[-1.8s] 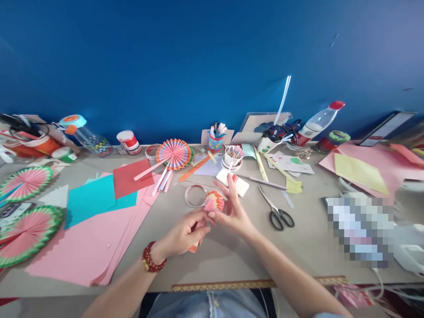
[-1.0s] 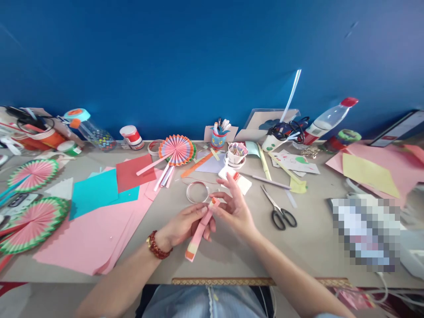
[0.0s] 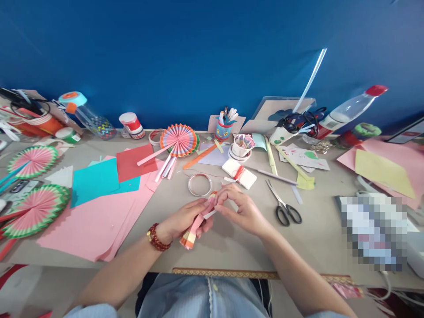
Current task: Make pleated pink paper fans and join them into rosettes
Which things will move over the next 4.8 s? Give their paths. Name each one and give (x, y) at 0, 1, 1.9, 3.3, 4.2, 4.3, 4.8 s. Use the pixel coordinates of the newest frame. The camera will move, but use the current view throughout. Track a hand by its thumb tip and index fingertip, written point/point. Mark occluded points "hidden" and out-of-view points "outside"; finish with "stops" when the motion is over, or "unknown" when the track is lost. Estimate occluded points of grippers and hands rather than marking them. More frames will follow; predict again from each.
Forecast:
pleated pink paper fan with yellow and orange rim: (199, 221) (203, 220) (203, 220) (209, 214) (206, 207) stops
white tape backing strip: (209, 214) (211, 207) (211, 209) (216, 205) hidden hidden hidden
left hand: (211, 199)/(214, 213) (215, 210)/(215, 217) (214, 212)/(217, 218) (216, 210)/(217, 219) (211, 202)/(212, 214) (211, 202)/(212, 214) (207, 207)/(209, 217)
right hand: (218, 206)/(220, 209) (217, 201)/(219, 204) (219, 202)/(221, 204) (225, 197)/(227, 180) (219, 207)/(212, 205) (216, 204)/(209, 203) (216, 203)/(209, 204)

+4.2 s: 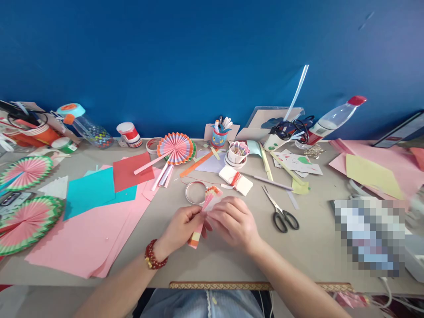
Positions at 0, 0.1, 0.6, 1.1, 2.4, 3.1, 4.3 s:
left hand: (208, 211)/(208, 223) (207, 211)/(208, 223) (203, 215)/(206, 225) (204, 218)/(207, 227) (204, 217)/(205, 225) (205, 217)/(206, 225) (208, 218)/(209, 232)
right hand: (215, 215)/(208, 214) (213, 213)/(205, 211) (212, 212)/(205, 212) (214, 212)/(207, 212) (215, 213)/(211, 214) (218, 212)/(214, 217) (220, 214)/(217, 218)

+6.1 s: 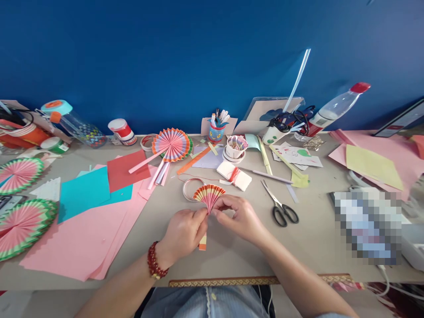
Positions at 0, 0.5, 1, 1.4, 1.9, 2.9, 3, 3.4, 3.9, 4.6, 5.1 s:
pleated pink paper fan with yellow and orange rim: (208, 211) (209, 211) (209, 212) (209, 211) (209, 212) (208, 211) (208, 212) (208, 211) (208, 211) (208, 211) (198, 210)
white tape backing strip: hidden hidden hidden hidden hidden hidden hidden hidden hidden (214, 211) (242, 181)
left hand: (204, 217)/(204, 223) (204, 218)/(206, 221) (205, 218)/(206, 227) (204, 218)/(206, 225) (205, 219)/(204, 227) (204, 219)/(206, 224) (204, 219)/(206, 221) (205, 218)/(205, 221) (203, 217)/(204, 223) (205, 215)/(205, 227) (201, 207)/(208, 212)
right hand: (218, 212)/(215, 216) (220, 213)/(215, 216) (219, 212)/(215, 215) (218, 212)/(214, 215) (216, 212)/(214, 215) (217, 213)/(214, 215) (217, 213)/(214, 215) (218, 214)/(214, 216) (217, 211)/(213, 213) (221, 214)/(219, 216) (252, 181)/(251, 180)

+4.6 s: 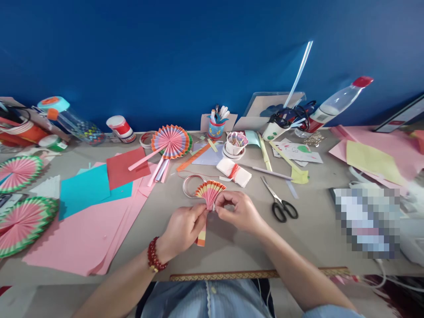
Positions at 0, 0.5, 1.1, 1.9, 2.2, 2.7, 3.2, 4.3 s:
pleated pink paper fan with yellow and orange rim: (208, 208) (198, 206) (196, 199) (197, 204) (199, 204) (200, 207) stops
white tape backing strip: (214, 207) (242, 177) (200, 160) stops
left hand: (205, 212)/(205, 223) (201, 203)/(208, 208) (196, 199)/(199, 208) (194, 194)/(199, 196) (197, 195)/(199, 196) (197, 198)/(202, 194) (197, 199)/(202, 192) (197, 202)/(202, 194)
right hand: (221, 210)/(219, 212) (252, 177)/(251, 176) (204, 230)/(193, 230) (223, 209)/(215, 210) (226, 208)/(218, 209) (227, 207)/(222, 208) (230, 214)/(223, 215) (231, 206)/(227, 207)

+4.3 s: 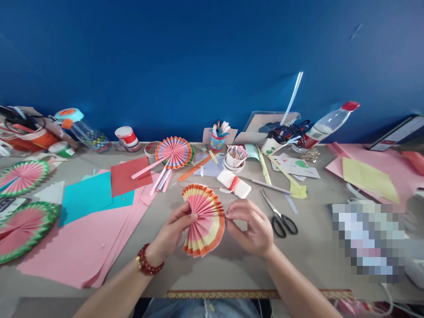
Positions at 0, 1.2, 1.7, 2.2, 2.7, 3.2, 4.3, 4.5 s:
pleated pink paper fan with yellow and orange rim: (202, 219) (200, 216) (197, 212) (198, 213) (198, 211) (200, 213) stops
left hand: (198, 213)/(202, 205) (195, 208)/(199, 205) (193, 205)/(194, 204) (196, 208)/(197, 207) (194, 206)/(197, 205) (195, 207)/(196, 208) (197, 208)/(200, 205) (199, 210)/(202, 209)
right hand: (230, 218)/(227, 219) (227, 228)/(225, 231) (227, 229)/(221, 221) (218, 217)/(214, 219) (219, 218)/(215, 212) (227, 214)/(222, 213) (226, 211)/(223, 201) (224, 212)/(221, 189)

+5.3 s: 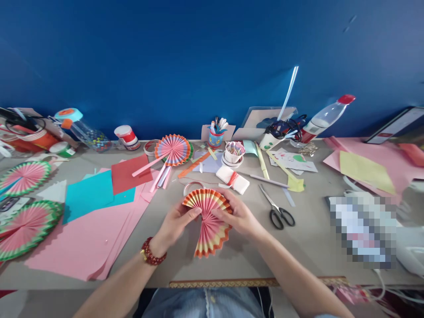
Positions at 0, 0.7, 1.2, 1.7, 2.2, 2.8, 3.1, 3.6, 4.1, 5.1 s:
pleated pink paper fan with yellow and orange rim: (207, 217) (210, 214) (210, 207) (210, 211) (211, 205) (214, 200) (214, 199) (207, 190) (205, 211) (202, 207)
left hand: (200, 207)/(200, 203) (204, 213)/(204, 202) (193, 199)/(192, 199) (191, 200)/(191, 202) (195, 203)/(192, 201) (197, 206)/(197, 196) (198, 209)/(200, 207) (177, 201)/(185, 184) (193, 208)/(194, 199) (196, 206)/(196, 198)
right hand: (213, 211)/(211, 192) (216, 210)/(215, 200) (221, 197)/(222, 194) (223, 198)/(228, 199) (228, 193)/(233, 194) (232, 189)/(236, 192) (233, 189)/(238, 191) (221, 199)/(223, 189) (231, 200)/(225, 184) (217, 215)/(211, 212)

